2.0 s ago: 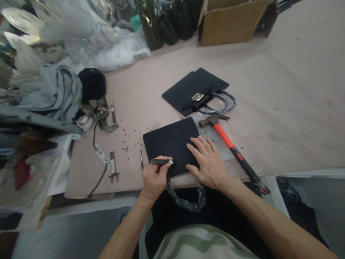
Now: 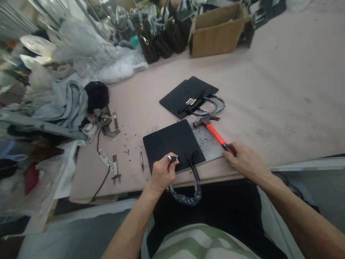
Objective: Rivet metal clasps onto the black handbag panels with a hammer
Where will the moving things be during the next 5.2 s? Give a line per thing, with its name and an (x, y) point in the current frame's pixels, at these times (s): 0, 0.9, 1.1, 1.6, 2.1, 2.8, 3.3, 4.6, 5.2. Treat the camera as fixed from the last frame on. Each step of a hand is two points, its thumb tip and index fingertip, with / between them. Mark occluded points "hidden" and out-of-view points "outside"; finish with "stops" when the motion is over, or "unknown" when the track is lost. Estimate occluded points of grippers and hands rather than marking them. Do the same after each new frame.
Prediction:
red-handled claw hammer: (222, 142) (233, 129) (213, 159) (276, 135) (196, 139) (192, 136) (191, 133) (197, 134) (205, 148)
flat metal chisel punch: (172, 159) (172, 157) (170, 157) (171, 157) (173, 158) (127, 152) (127, 160) stops
thin round metal punch: (142, 161) (142, 161) (142, 161) (142, 161) (142, 161) (142, 161) (142, 153) (172, 157) (175, 155)
left hand: (175, 160)/(178, 157) (177, 160)/(179, 158) (176, 160)/(178, 159) (177, 160)/(178, 160) (178, 160)/(179, 156) (132, 156)/(131, 155) (145, 156)/(142, 159) (173, 157)/(177, 159) (174, 159)/(178, 161)
right hand: (225, 150)/(227, 151) (221, 146)/(230, 161) (222, 168)/(236, 175) (235, 165)/(243, 177) (195, 146)/(202, 149) (188, 147)/(196, 143) (188, 146)/(197, 143) (197, 135)/(201, 146) unknown

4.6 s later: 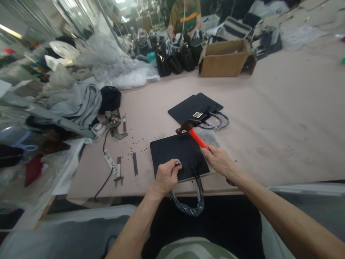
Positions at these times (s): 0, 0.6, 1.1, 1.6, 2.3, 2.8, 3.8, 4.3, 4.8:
red-handled claw hammer: (203, 145) (211, 158) (221, 174) (252, 149) (250, 157) stops
thin round metal punch: (177, 164) (180, 163) (179, 166) (179, 164) (145, 157) (146, 154) stops
left hand: (179, 164)/(183, 166) (180, 166)/(183, 169) (179, 167)/(182, 169) (180, 167)/(183, 167) (147, 156)/(148, 158) (154, 161)/(152, 158) (147, 156)/(147, 160) (136, 164)/(133, 168) (141, 162)/(139, 166)

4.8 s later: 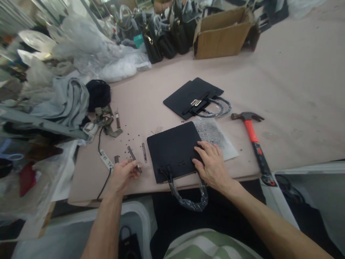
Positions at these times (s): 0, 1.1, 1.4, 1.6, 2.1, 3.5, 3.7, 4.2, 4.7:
red-handled claw hammer: (256, 144) (256, 144) (256, 144) (256, 144) (256, 144) (267, 136) (232, 165) (237, 168) (222, 147)
flat metal chisel punch: (134, 158) (174, 156) (176, 158) (176, 158) (178, 158) (180, 161) (180, 162) stops
left hand: (139, 161)/(138, 165) (178, 161)/(175, 158) (178, 163)/(176, 159) (178, 163)/(177, 159) (180, 162)/(181, 159) (182, 164)/(186, 160) stops
right hand: (195, 158)/(194, 149) (196, 158)/(194, 148) (196, 158)/(194, 148) (196, 158)/(194, 148) (196, 159)/(194, 148) (254, 146)/(257, 156) (236, 174)/(243, 181) (240, 182)/(247, 190) (222, 157)/(231, 166)

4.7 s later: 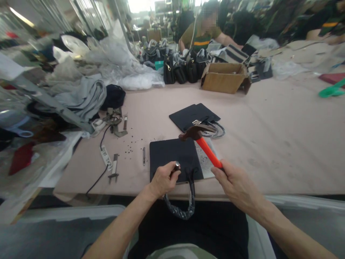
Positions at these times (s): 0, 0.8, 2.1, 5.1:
red-handled claw hammer: (213, 159) (190, 151) (193, 153) hidden
black handbag panel with wrapped handle: (174, 157) (172, 158) (173, 158) (159, 164)
flat metal chisel punch: (177, 166) (156, 166) (169, 171) (133, 162)
left hand: (178, 171)/(181, 167) (163, 167)/(164, 163) (173, 171)/(176, 169) (133, 182)/(131, 182)
right hand: (213, 167)/(218, 176) (188, 162)/(193, 159) (189, 159)/(193, 159) unknown

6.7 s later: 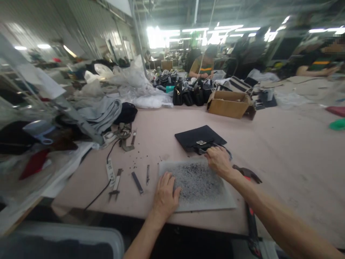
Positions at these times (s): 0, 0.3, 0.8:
black handbag panel with metal clasp: (195, 140) (181, 164) (179, 181)
left hand: (176, 187)/(176, 179) (162, 183)/(163, 178) (157, 179)/(158, 174)
right hand: (206, 155)/(206, 157) (190, 196)/(190, 202) (209, 234)/(203, 238)

